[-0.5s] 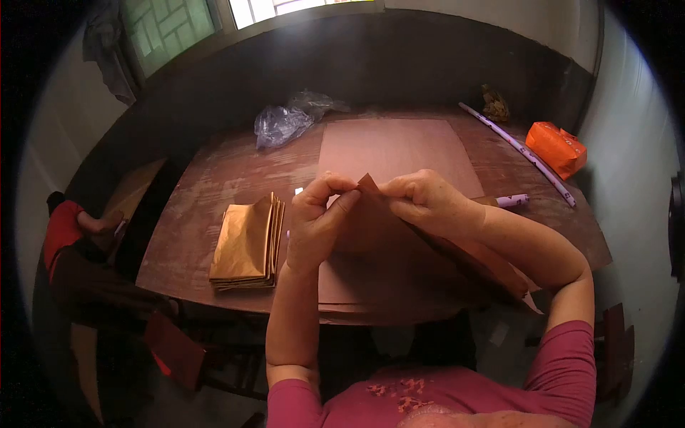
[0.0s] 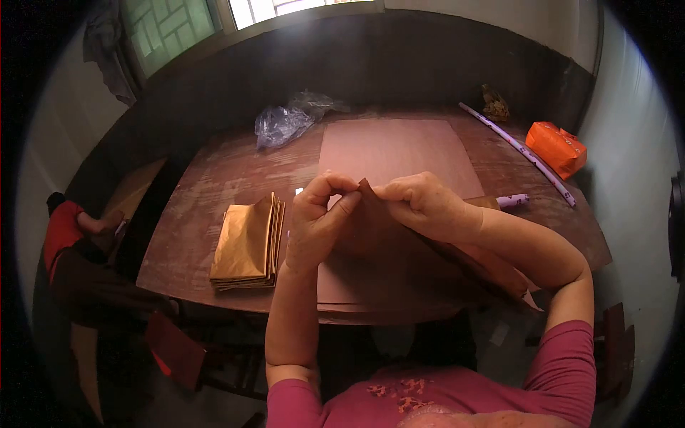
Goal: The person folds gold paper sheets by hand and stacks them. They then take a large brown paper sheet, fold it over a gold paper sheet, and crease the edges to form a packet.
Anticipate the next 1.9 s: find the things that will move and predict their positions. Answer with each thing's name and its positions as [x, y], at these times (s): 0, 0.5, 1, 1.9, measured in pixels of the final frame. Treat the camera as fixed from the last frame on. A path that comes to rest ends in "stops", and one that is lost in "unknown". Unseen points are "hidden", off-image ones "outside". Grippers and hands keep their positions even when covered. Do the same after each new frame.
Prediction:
large brown paper sheet: [401, 254] [401, 255] [398, 255] [418, 254]

